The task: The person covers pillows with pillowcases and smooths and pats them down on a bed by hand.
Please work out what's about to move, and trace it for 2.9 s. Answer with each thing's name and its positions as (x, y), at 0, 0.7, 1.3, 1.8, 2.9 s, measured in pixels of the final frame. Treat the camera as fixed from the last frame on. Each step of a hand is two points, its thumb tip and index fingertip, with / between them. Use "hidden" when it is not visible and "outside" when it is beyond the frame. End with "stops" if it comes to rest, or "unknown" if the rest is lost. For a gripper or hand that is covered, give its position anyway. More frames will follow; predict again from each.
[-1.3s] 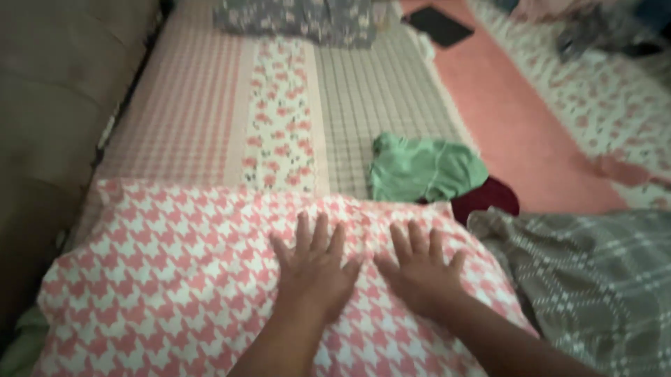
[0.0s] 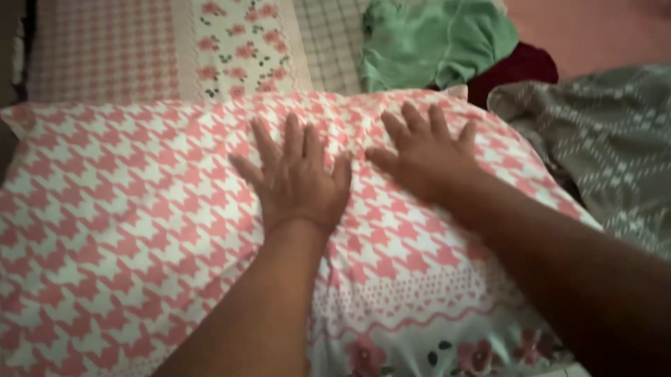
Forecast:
pink and white houndstooth pillow: (283, 236) (280, 244) (292, 230) (284, 252) (275, 239)
left hand: (345, 155)/(308, 124) (347, 159)/(310, 129) (348, 149)/(312, 124) (355, 156)/(315, 123) (335, 194)/(280, 155)
right hand: (370, 157)/(390, 113) (371, 149)/(389, 110) (378, 174)/(393, 124) (377, 181)/(391, 130) (387, 189)/(376, 140)

